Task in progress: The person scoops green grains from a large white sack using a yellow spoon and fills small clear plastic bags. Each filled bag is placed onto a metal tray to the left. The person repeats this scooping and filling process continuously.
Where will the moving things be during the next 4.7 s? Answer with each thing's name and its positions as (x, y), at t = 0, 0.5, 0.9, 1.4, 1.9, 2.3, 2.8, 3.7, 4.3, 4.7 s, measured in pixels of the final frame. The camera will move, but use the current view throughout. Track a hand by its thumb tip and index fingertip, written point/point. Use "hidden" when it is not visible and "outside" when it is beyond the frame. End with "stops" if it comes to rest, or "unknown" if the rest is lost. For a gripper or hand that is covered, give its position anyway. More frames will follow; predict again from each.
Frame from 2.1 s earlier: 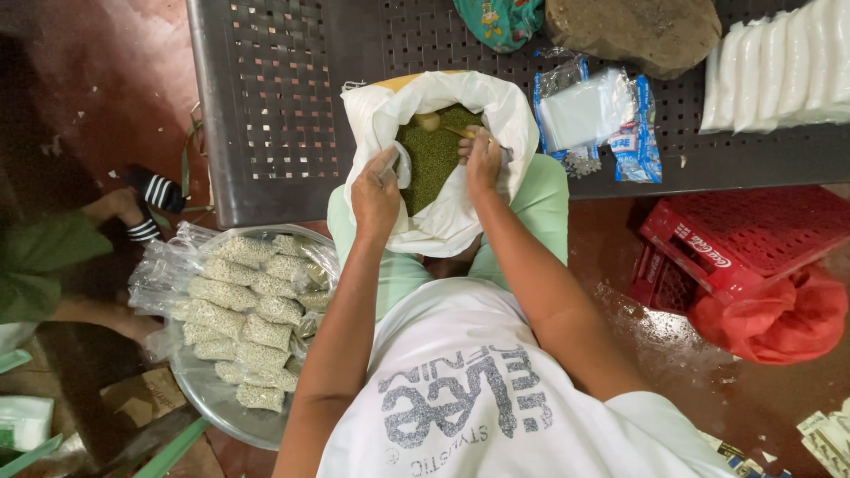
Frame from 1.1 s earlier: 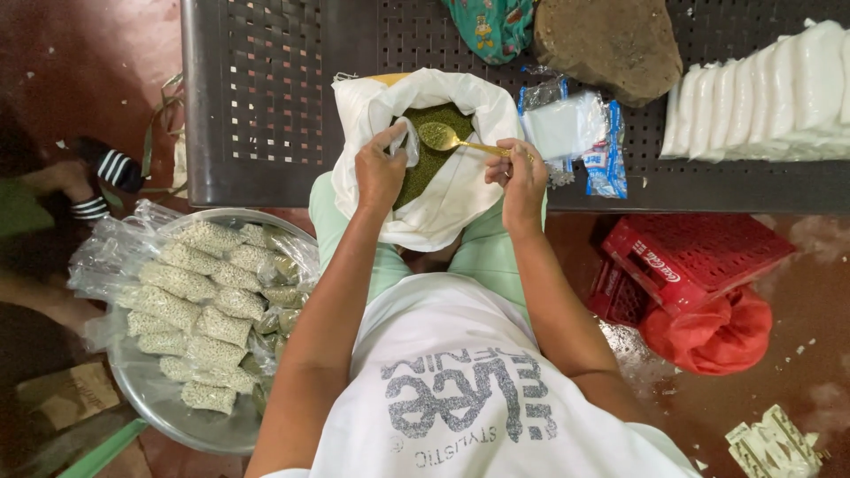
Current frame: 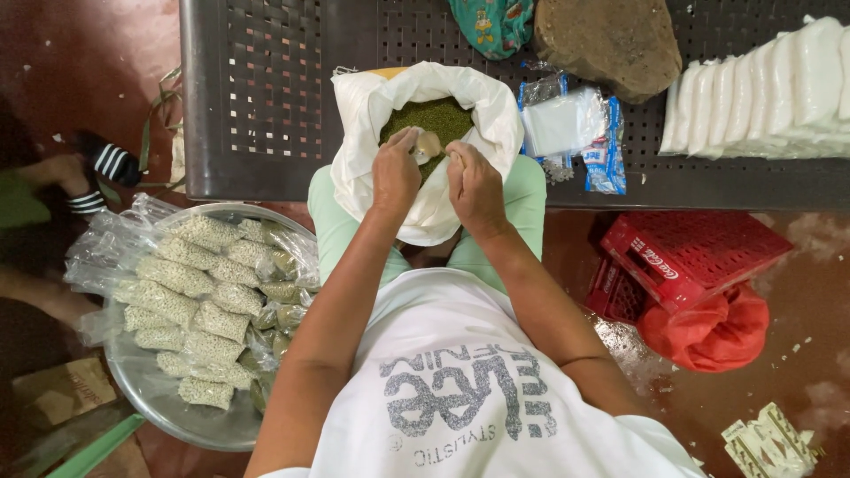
yellow spoon: (438, 149) (426, 145) (427, 154) (455, 118) (452, 122) (437, 127) (444, 126) (451, 153) (421, 143) (459, 127)
small clear plastic bag: (421, 147) (414, 147) (407, 145) (402, 153) (404, 157) (407, 159) (406, 148) (409, 144) (403, 142) (396, 145)
left hand: (407, 155)/(418, 133) (399, 166)/(410, 134) (391, 155)/(396, 122) (390, 159)/(395, 132) (392, 164)/(399, 140) (394, 165)/(404, 141) (393, 160)/(398, 132) (404, 155)/(413, 126) (390, 152)/(395, 121) (385, 157)/(386, 124)
right hand: (455, 154)/(447, 148) (440, 159)/(436, 151) (445, 174)/(437, 167) (482, 127)/(472, 121) (471, 126)/(462, 118) (460, 130)/(449, 123) (478, 135)/(465, 128) (489, 151)/(472, 150) (430, 151)/(428, 142) (495, 129)/(478, 127)

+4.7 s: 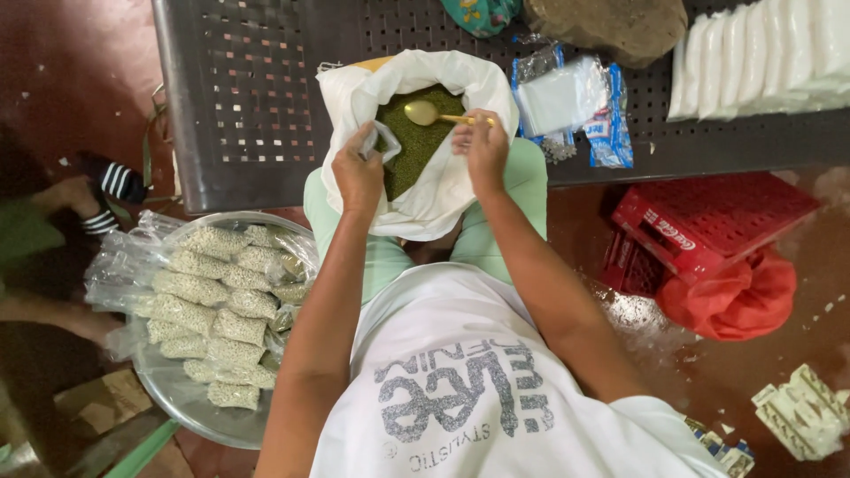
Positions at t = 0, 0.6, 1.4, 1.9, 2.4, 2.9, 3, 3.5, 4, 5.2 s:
yellow spoon: (446, 117) (420, 118) (429, 120) (449, 137) (450, 150) (418, 150) (416, 149) (426, 138) (451, 112) (420, 117)
small clear plastic bag: (382, 142) (384, 144) (387, 151) (392, 145) (402, 145) (401, 146) (400, 144) (396, 139) (394, 148) (394, 150)
left hand: (373, 156)/(370, 122) (374, 157)/(375, 124) (377, 165)/(377, 131) (379, 158)/(376, 126) (390, 159)/(397, 126) (389, 157)/(398, 131) (390, 157)/(402, 146) (383, 154)/(383, 123) (383, 161)/(383, 131) (380, 164)/(386, 133)
right hand: (483, 115)/(466, 115) (450, 119)/(439, 116) (456, 125)/(446, 118) (494, 139)/(480, 135) (485, 143)/(468, 143) (430, 148)/(426, 140) (426, 149)/(422, 139) (451, 149)/(439, 142) (477, 119)/(467, 111) (447, 124)/(435, 115)

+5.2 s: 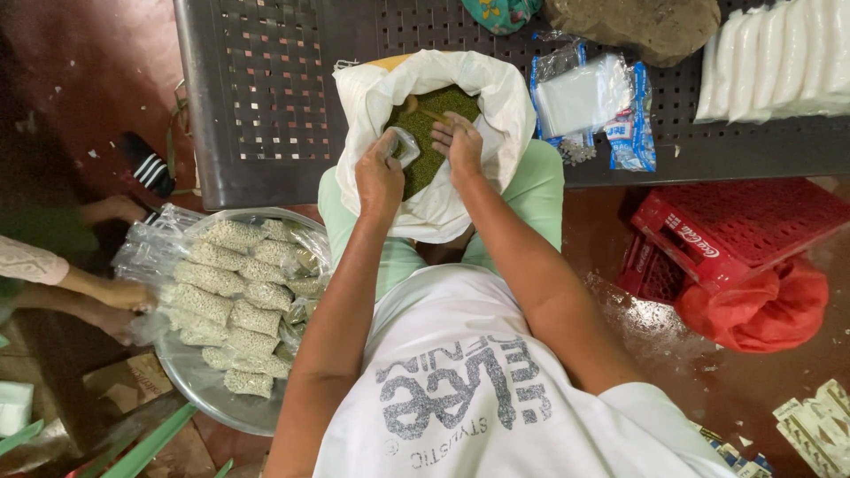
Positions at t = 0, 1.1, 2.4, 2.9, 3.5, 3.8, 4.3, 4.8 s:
yellow spoon: (430, 114) (464, 135) (433, 158) (403, 174) (447, 141) (453, 126) (436, 128) (446, 122)
small clear plastic bag: (402, 147) (407, 148) (422, 150) (408, 155) (396, 158) (393, 158) (398, 159) (401, 157)
left hand: (388, 161)/(395, 130) (393, 159)/(394, 127) (409, 168)/(417, 135) (411, 173)/(413, 140) (388, 171)/(390, 144) (387, 173)/(386, 145) (392, 174)/(391, 146) (392, 171)/(401, 152)
right hand: (457, 121)/(446, 112) (512, 141)/(498, 135) (455, 157)/(449, 148) (412, 183)/(410, 169) (486, 140)/(473, 135) (483, 132)/(477, 124) (470, 133)/(461, 128) (472, 134)/(467, 123)

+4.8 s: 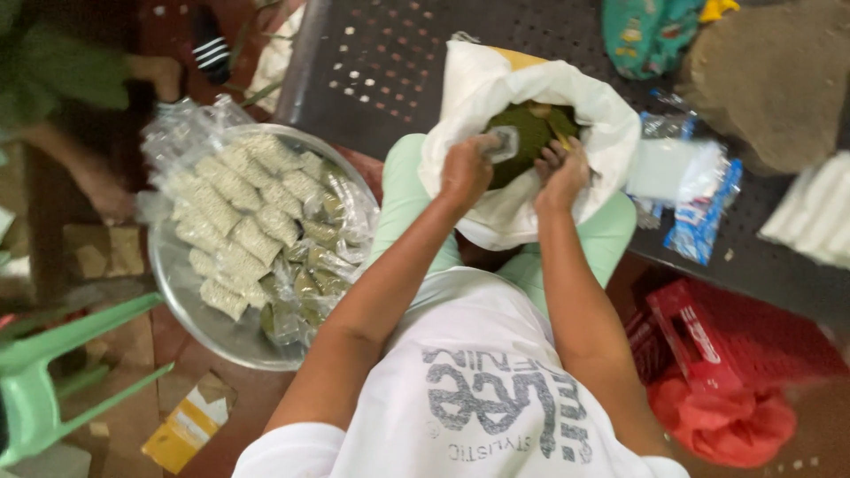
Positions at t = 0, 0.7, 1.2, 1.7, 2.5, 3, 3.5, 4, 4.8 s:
yellow spoon: (554, 129) (537, 122) (561, 146) (563, 180) (533, 162) (552, 138) (539, 120) (529, 124) (543, 147)
small clear plastic bag: (502, 143) (506, 141) (507, 156) (509, 149) (510, 147) (499, 160) (493, 165) (495, 165) (502, 168)
left hand: (487, 153)/(504, 139) (497, 147)/(504, 142) (501, 159)/(517, 152) (499, 162)/(520, 134) (494, 162)/(511, 127) (486, 172)/(501, 144) stops
right hand: (575, 151)/(573, 138) (562, 138)/(554, 127) (598, 170)/(587, 157) (610, 198)/(592, 187) (550, 176)/(545, 165) (587, 154)/(576, 143) (563, 139)/(557, 129) (554, 146)/(549, 132) (579, 166)/(568, 153)

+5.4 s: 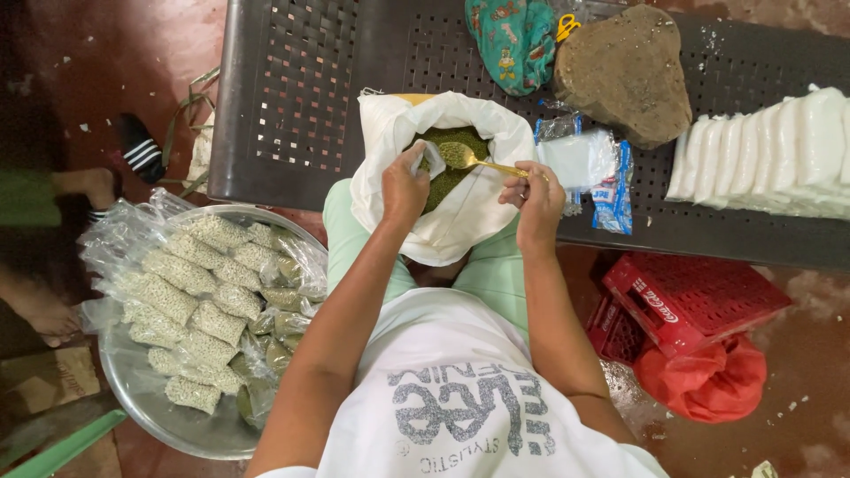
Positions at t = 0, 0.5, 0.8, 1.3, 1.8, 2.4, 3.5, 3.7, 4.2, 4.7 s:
yellow spoon: (482, 162) (447, 161) (439, 160) (465, 147) (456, 140) (437, 152) (457, 175) (448, 174) (465, 163) (472, 145)
small clear plastic bag: (429, 159) (427, 160) (425, 160) (417, 164) (416, 168) (419, 170) (422, 172) (422, 173) (419, 174) (420, 182)
left hand: (420, 177)/(423, 144) (418, 177)/(422, 144) (415, 177)/(419, 144) (411, 180)/(413, 149) (410, 183)/(414, 153) (410, 183)/(416, 154) (415, 184)/(417, 153) (415, 185)/(418, 154) (410, 189)/(415, 159) (408, 193)/(420, 178)
right hand: (535, 171)/(519, 165) (467, 160)/(459, 158) (453, 166)/(451, 159) (495, 156)/(486, 149) (477, 146)/(470, 140) (464, 160)/(456, 151) (496, 170)/(480, 172) (470, 164)/(459, 167) (495, 164)/(482, 164) (495, 160)/(490, 152)

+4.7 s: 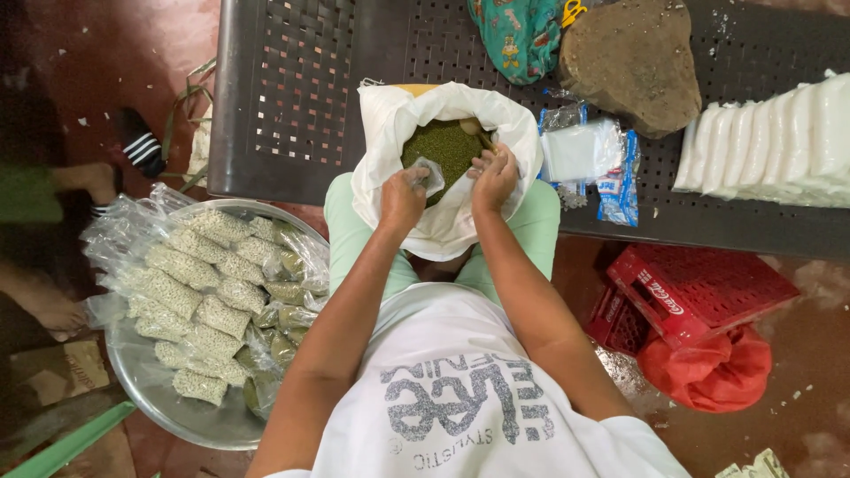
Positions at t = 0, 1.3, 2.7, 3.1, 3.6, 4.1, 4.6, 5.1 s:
yellow spoon: (481, 138) (447, 143) (470, 171) (457, 168) (477, 141) (485, 137) (450, 142) (452, 148)
left hand: (416, 188)/(427, 172) (419, 187)/(434, 175) (429, 180)/(442, 153) (430, 181)/(441, 153) (427, 193)/(437, 168) stops
right hand: (505, 153)/(499, 144) (473, 146)/(460, 140) (504, 160)/(487, 164) (469, 165)/(466, 160) (507, 147)/(496, 140) (502, 151)/(499, 142) (474, 150)/(465, 141) (476, 156)/(467, 146)

